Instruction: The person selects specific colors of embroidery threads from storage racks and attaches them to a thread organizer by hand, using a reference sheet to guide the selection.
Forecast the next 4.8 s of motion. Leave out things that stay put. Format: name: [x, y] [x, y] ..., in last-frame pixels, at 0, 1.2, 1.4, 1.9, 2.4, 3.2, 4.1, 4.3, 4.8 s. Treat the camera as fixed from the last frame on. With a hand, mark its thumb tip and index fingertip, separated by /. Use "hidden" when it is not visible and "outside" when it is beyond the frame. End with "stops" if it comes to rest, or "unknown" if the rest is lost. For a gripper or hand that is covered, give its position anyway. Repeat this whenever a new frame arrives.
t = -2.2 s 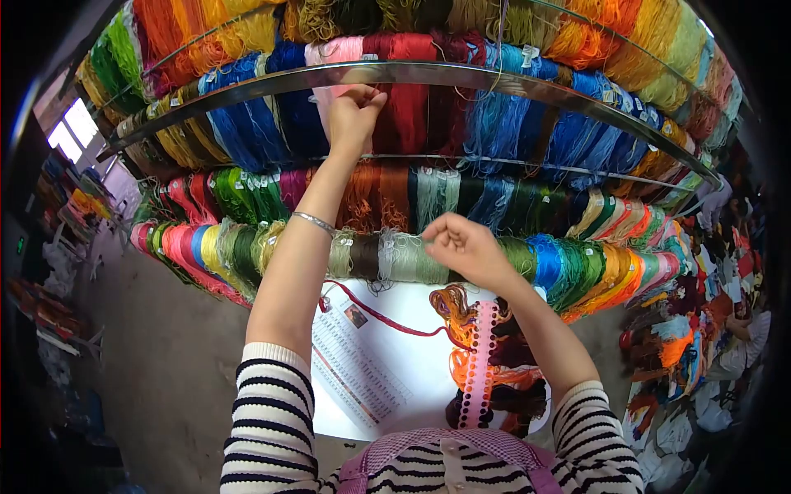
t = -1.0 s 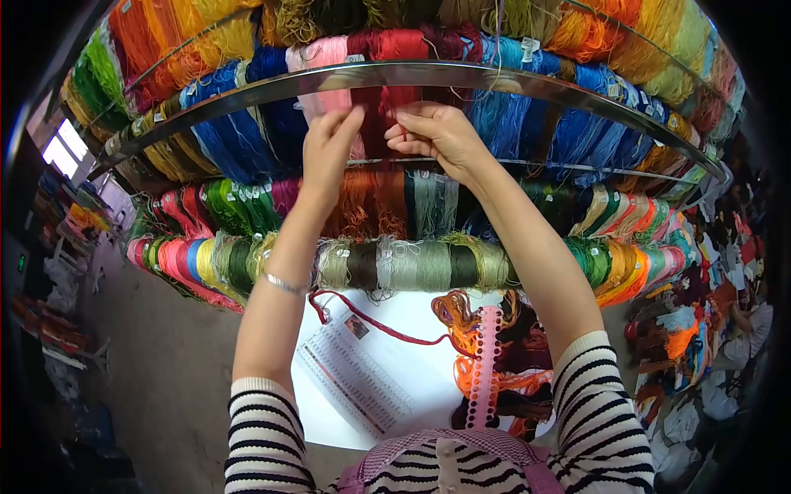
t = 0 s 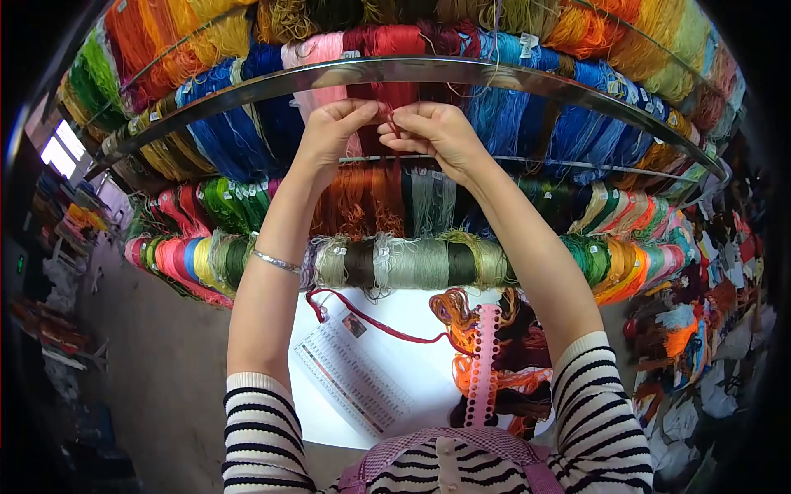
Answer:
printed reference sheet: [356, 373] [356, 373] [357, 376] [360, 369] [354, 368] [342, 389] stops
dark red thread strand: [389, 123] [591, 374] [599, 389] [579, 391] [555, 420] [502, 423] [463, 430] [456, 431] [441, 430]

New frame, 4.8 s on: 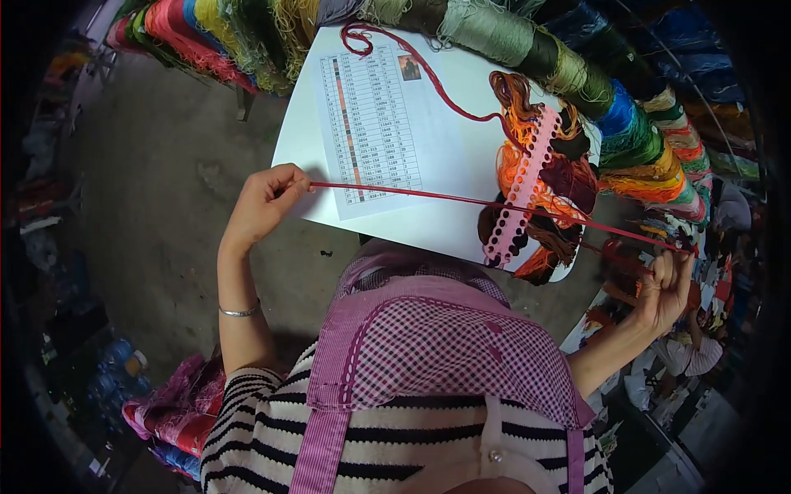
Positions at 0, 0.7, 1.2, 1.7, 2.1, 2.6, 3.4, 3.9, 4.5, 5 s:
dark red thread strand: [507, 206] [636, 251] [580, 237] [510, 225] [544, 205] [573, 154] outside [600, 25] outside hidden
left hand: [305, 184]/[304, 192] [354, 205]/[358, 180] [356, 209]/[363, 190] [490, 249]/[513, 220] [372, 183]/[373, 188] [528, 88]/[533, 82] unknown
right hand: [690, 262]/[686, 261] [717, 324]/[714, 320] [587, 211]/[583, 210] [508, 246]/[505, 240] [657, 240]/[653, 241] [632, 177]/[628, 175] [605, 141]/[597, 125] [580, 125]/[574, 120] outside outside

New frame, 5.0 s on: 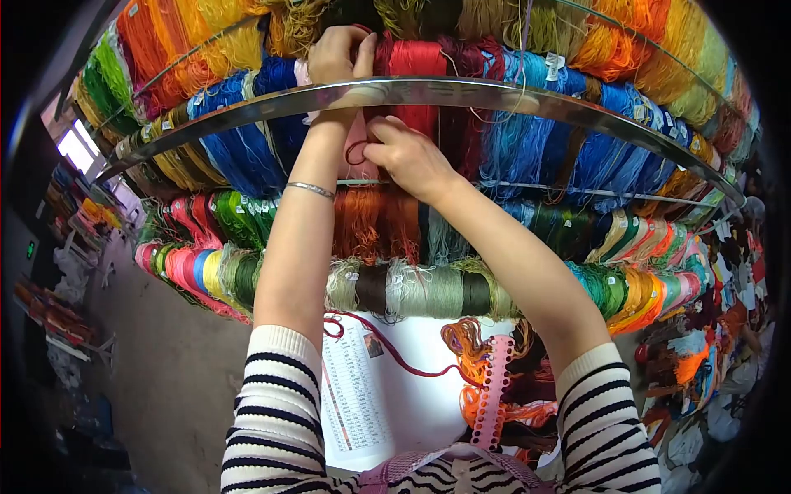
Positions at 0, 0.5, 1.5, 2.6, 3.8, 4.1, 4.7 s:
pink thread organizer with threads: [492, 395] [492, 395] [493, 405] [487, 409] [477, 408] stops
printed reference sheet: [356, 393] [356, 393] [351, 400] [352, 402] [361, 413] stops
dark red thread strand: [358, 148] [384, 149] hidden hidden hidden hidden hidden
bright red thread strand: hidden hidden hidden hidden [433, 139] [452, 180] [458, 169]
left hand: [373, 36]/[363, 33] [396, 46]/[377, 35] [339, 441]/[328, 418] [354, 465]/[349, 450] [437, 129]/[428, 130] [458, 244]/[449, 243] [452, 144]/[463, 148]
right hand: [381, 161]/[376, 156] [383, 196]/[391, 190] [486, 406]/[511, 387] [491, 403]/[498, 388] [513, 355]/[513, 350] [509, 207]/[491, 197] [469, 163]/[455, 167]

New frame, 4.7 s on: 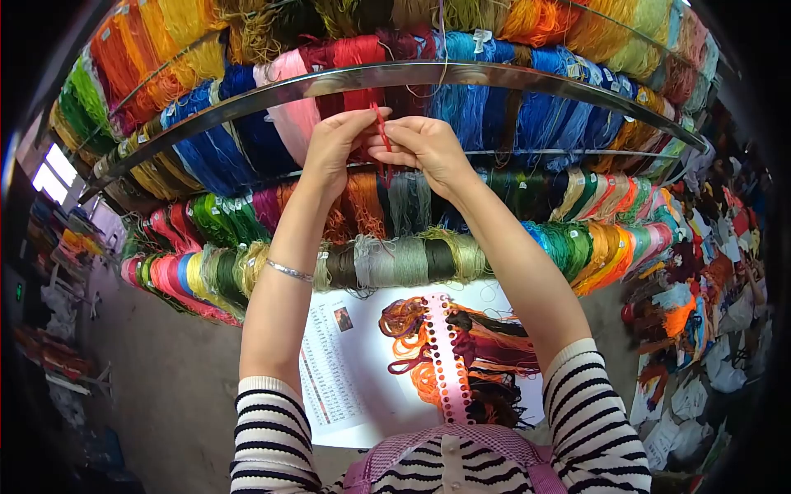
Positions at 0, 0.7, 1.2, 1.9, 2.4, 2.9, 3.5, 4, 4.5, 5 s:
bright red thread strand: [382, 133] [391, 119] [591, 391] [451, 338] [448, 347] [454, 350] [445, 348] [364, 353] [349, 353] [349, 353]
left hand: [373, 114]/[386, 117] [367, 104]/[383, 110] [388, 163]/[385, 149] [438, 359]/[438, 358] [435, 359]/[438, 349] [436, 356]/[440, 355] [421, 357]/[430, 354] [302, 356]/[301, 370] [288, 381]/[278, 360] [327, 408]/[320, 375]
right hand: [389, 127]/[380, 132] [395, 135]/[388, 139] [622, 403]/[621, 407] [456, 348]/[453, 346] [442, 367]/[447, 354] [446, 370]/[450, 355] [440, 373]/[458, 341] [440, 371]/[447, 350] stops

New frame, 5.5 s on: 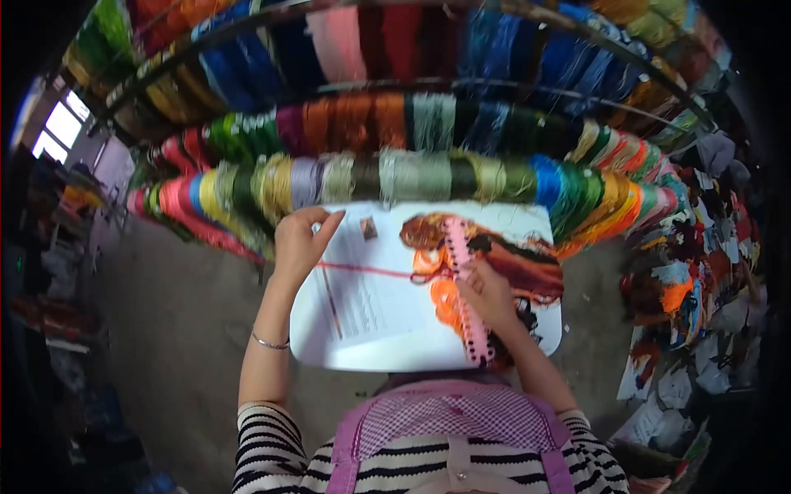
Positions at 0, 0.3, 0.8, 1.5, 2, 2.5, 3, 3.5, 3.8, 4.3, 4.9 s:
thin dark red thread: hidden hidden [382, 34] [348, 298] [423, 294] [467, 290] [460, 289] [462, 292] [445, 288] [248, 316] [185, 297]
left hand: [342, 218]/[330, 221] [410, 43]/[404, 32] [397, 27]/[392, 30] [327, 348]/[326, 346] [313, 307]/[318, 302] [459, 286]/[455, 283] [457, 284]/[460, 280] [447, 286]/[458, 284] [437, 287]/[427, 293] [156, 329]/[156, 323] [116, 307]/[120, 307]
right hand: [460, 286]/[466, 270] [469, 289]/[473, 277] [510, 288]/[512, 281] [393, 175]/[383, 175] [653, 311]/[650, 312] [480, 282]/[476, 279] [465, 289]/[466, 280] [462, 294]/[465, 282] [456, 298]/[464, 277] [359, 288]/[362, 279] [163, 291]/[165, 288]

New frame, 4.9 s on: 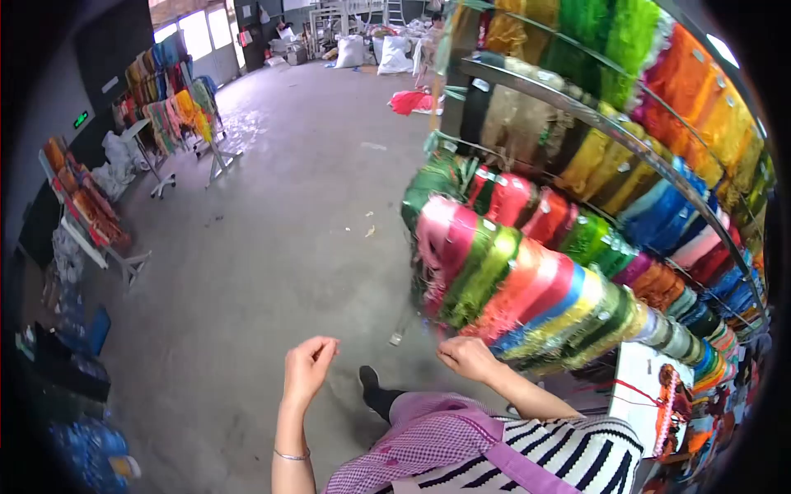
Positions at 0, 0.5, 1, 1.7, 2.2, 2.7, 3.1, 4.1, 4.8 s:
thin bright red thread: hidden hidden hidden [490, 144] [438, 165] [440, 234] [433, 404] [655, 472] [700, 420]
left hand: [330, 343]/[333, 345] [256, 255]/[258, 262] [369, 122]/[371, 126] [483, 142]/[487, 143] [389, 140]/[388, 140] [353, 252]/[354, 252] [429, 403]/[431, 400] [668, 388]/[659, 392] [675, 368]/[668, 377]
right hand: [440, 357]/[446, 354] [344, 227]/[347, 226] [382, 250]/[387, 252] [352, 242]/[357, 250] [345, 257]/[351, 265] [329, 330]/[331, 335] [429, 404]/[436, 412] outside unknown

